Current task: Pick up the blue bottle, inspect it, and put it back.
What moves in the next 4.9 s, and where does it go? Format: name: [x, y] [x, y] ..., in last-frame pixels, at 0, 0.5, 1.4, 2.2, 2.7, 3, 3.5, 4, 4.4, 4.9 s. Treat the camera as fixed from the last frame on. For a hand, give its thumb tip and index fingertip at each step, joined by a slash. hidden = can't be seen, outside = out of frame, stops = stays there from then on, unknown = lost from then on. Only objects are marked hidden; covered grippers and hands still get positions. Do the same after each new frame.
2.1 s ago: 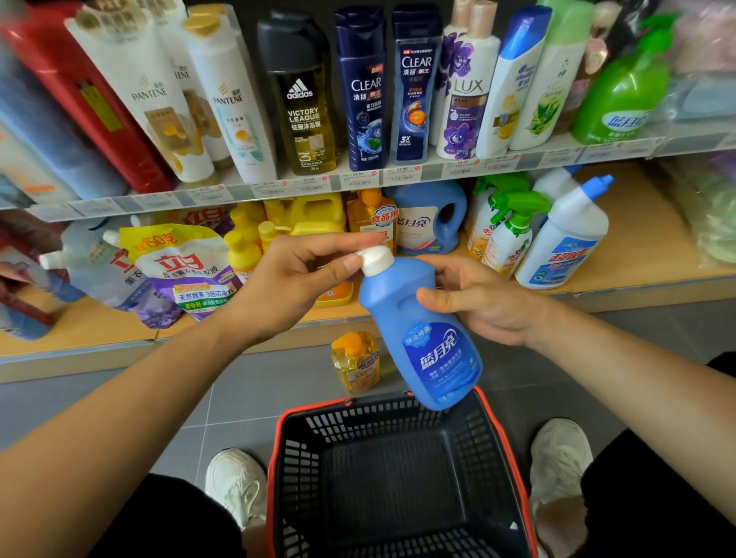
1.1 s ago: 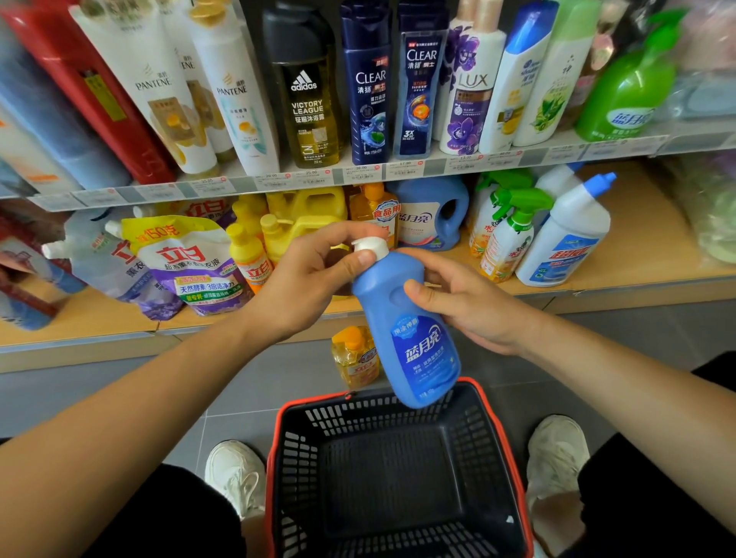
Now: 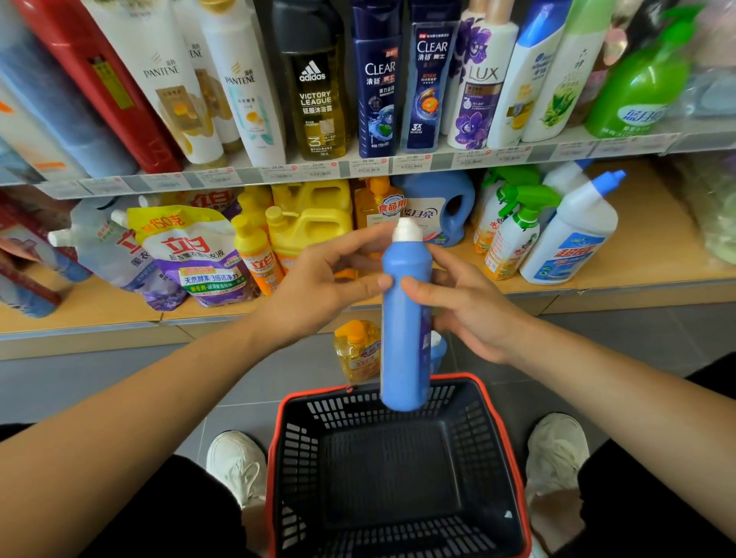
small blue detergent bottle with white cap: [406, 320] [422, 281] [397, 296] [397, 304] [414, 290] [415, 286] [422, 264] [354, 290] [299, 327] [319, 356]
large blue detergent jug with handle: [435, 208] [435, 208] [435, 208] [435, 208] [435, 208] [435, 208] [435, 208] [435, 208] [435, 208] [412, 205]
left hand: [387, 283]/[390, 225] [418, 348]/[397, 307] [407, 313]/[397, 260] [402, 289]/[365, 283] [368, 273]/[384, 251] [369, 292]/[359, 268] [395, 324]/[387, 301] [347, 281]/[326, 266] [315, 304]/[287, 296] [328, 355]/[312, 339]
right hand: [403, 284]/[397, 249] [428, 247]/[448, 235] [399, 328]/[393, 285] [402, 331]/[394, 279] [408, 305]/[409, 258] [412, 293]/[417, 252] [434, 258]/[461, 197] [418, 285]/[419, 277] [419, 251]/[434, 234] [415, 244]/[421, 225]

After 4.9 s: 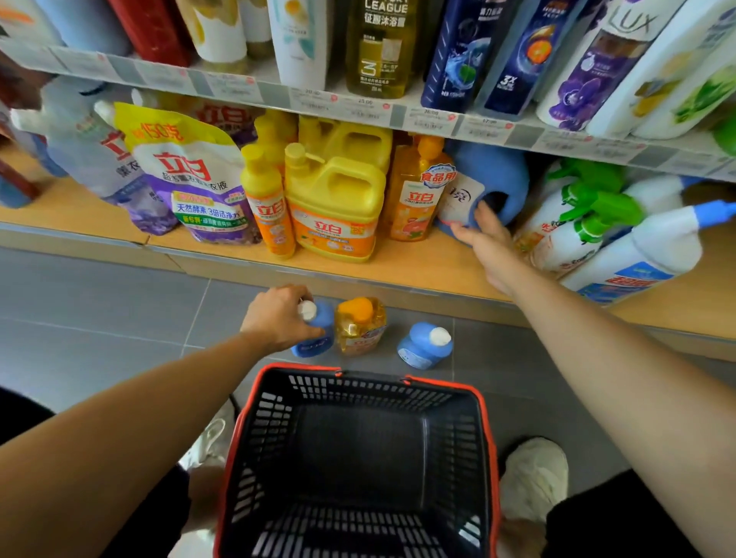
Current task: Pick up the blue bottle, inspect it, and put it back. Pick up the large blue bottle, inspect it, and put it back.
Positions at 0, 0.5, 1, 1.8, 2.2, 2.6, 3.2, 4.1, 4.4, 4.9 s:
small blue detergent bottle with white cap: [313, 329] [317, 344] [315, 351] stops
large blue detergent jug with handle: [481, 190] [485, 198] [516, 231] hidden hidden hidden hidden hidden hidden hidden
left hand: [323, 329]/[309, 307] [323, 340]/[312, 323] [386, 292]/[387, 284] [456, 234]/[435, 178] [443, 225]/[454, 199] [441, 236]/[433, 219] [467, 258]/[471, 204] [468, 271]/[459, 223] [449, 221]/[443, 191] [450, 291]/[433, 309]
right hand: [451, 229]/[463, 206] [475, 215]/[491, 205] [476, 246]/[488, 237] [493, 296]/[557, 305] [489, 356]/[512, 353] [454, 352]/[515, 368] [509, 367]/[539, 371] [476, 372]/[514, 372] [465, 364]/[511, 381] [496, 339]/[475, 326]

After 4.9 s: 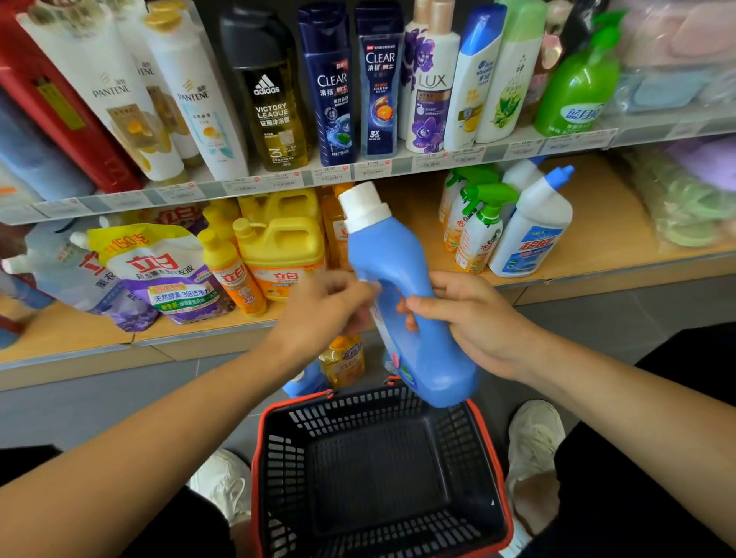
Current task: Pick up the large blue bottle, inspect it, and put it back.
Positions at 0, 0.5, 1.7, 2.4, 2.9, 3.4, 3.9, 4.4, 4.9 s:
large blue detergent jug with handle: [408, 301] [390, 303] [340, 303] [329, 304] [321, 310] [372, 336] [434, 299] [446, 249] [416, 239]
left hand: [374, 285]/[368, 303] [400, 315]/[392, 311] [312, 248]/[312, 251] [301, 245]/[299, 248] [329, 262]/[322, 265] [382, 328]/[378, 323] [356, 228]/[352, 238] [432, 213]/[408, 193] [411, 218]/[394, 191]
right hand: [410, 305]/[397, 302] [406, 289]/[383, 290] [377, 310]/[380, 284] [361, 345]/[372, 306] [390, 354]/[381, 333] [384, 290]/[370, 302] [434, 271]/[430, 281] [465, 285]/[466, 267] [421, 256]/[436, 250]

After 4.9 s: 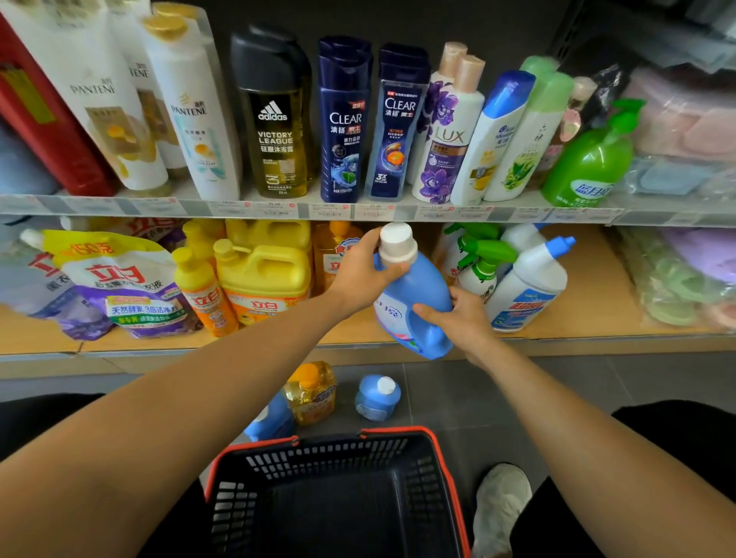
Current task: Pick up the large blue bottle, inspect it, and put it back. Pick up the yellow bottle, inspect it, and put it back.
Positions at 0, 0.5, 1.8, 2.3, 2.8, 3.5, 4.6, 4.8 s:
large blue detergent jug with handle: [411, 295] [403, 265] [408, 260] stops
yellow dish soap bottle with orange pump: [337, 252] [337, 252] [349, 297] [396, 349] [375, 392] [388, 395] [364, 434] [361, 421]
left hand: [407, 267]/[393, 235] [300, 284]/[296, 244] [306, 287]/[301, 239] [377, 279]/[385, 252] [369, 371]/[364, 355] [359, 362]/[371, 332] [372, 355]/[395, 322] [372, 338]/[382, 311]
right hand: [412, 306]/[428, 300] [412, 264]/[426, 264] [347, 311]/[360, 271] [389, 353]/[395, 288] [376, 419]/[362, 334] [376, 409]/[366, 324] [388, 419]/[358, 348] [378, 409]/[357, 328]

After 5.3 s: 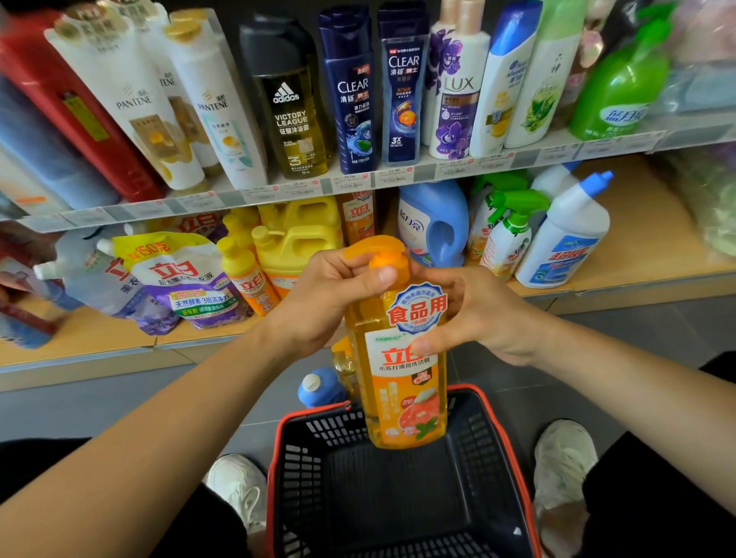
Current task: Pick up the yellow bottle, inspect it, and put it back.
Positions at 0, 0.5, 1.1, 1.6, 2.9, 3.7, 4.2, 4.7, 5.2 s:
yellow dish soap bottle with orange pump: [398, 349] [409, 324] [409, 340] [414, 340] [418, 281] [408, 316] [428, 318] [413, 305] [409, 302]
left hand: [395, 270]/[414, 260] [371, 254]/[384, 240] [349, 243]/[373, 228] [360, 260]/[375, 234] [384, 291]/[354, 278] [418, 302]/[405, 256] [413, 319]/[425, 284] [397, 293]/[378, 279] [382, 281]/[376, 273]
right hand: [414, 351]/[393, 290] [421, 318]/[410, 264] [420, 336]/[404, 281] [432, 335]/[408, 277] [448, 285]/[459, 295] [405, 349]/[402, 277] [408, 344]/[411, 276] [412, 341]/[418, 262] [415, 345]/[418, 263]

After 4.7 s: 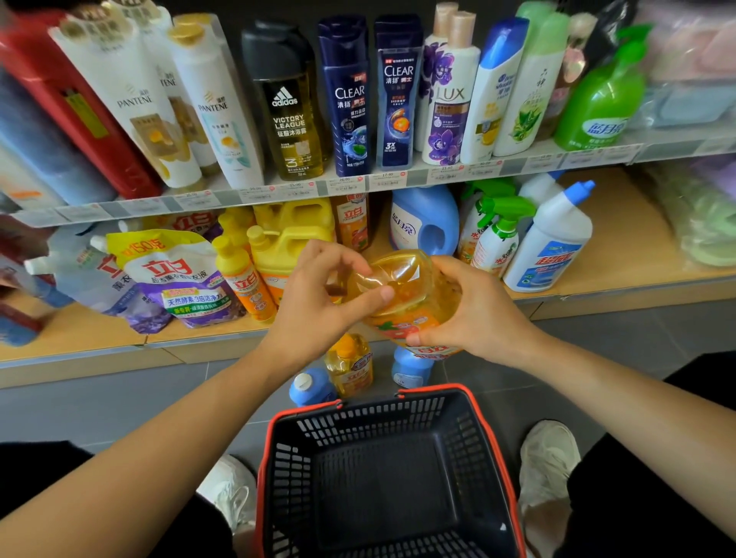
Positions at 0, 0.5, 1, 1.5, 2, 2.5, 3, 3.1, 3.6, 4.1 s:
yellow dish soap bottle with orange pump: [405, 300] [401, 298] [420, 298] [442, 270] [444, 254] [386, 283] [378, 326] [380, 329] [371, 363] [368, 356]
left hand: [390, 290]/[371, 278] [375, 279]/[369, 271] [355, 297]/[370, 259] [402, 365]/[403, 350] [378, 322]/[381, 309] [338, 283]/[336, 272] [388, 304]/[393, 288] [387, 314]/[394, 298] [374, 361]/[380, 337] [342, 286]/[337, 262]
right hand: [403, 337]/[409, 262] [406, 342]/[409, 263] [413, 317]/[424, 263] [448, 253]/[454, 231] [469, 243]/[498, 207] [428, 292]/[431, 292] [410, 325]/[410, 313] [416, 309]/[415, 300] [362, 261]/[371, 242] [341, 242]/[360, 217]

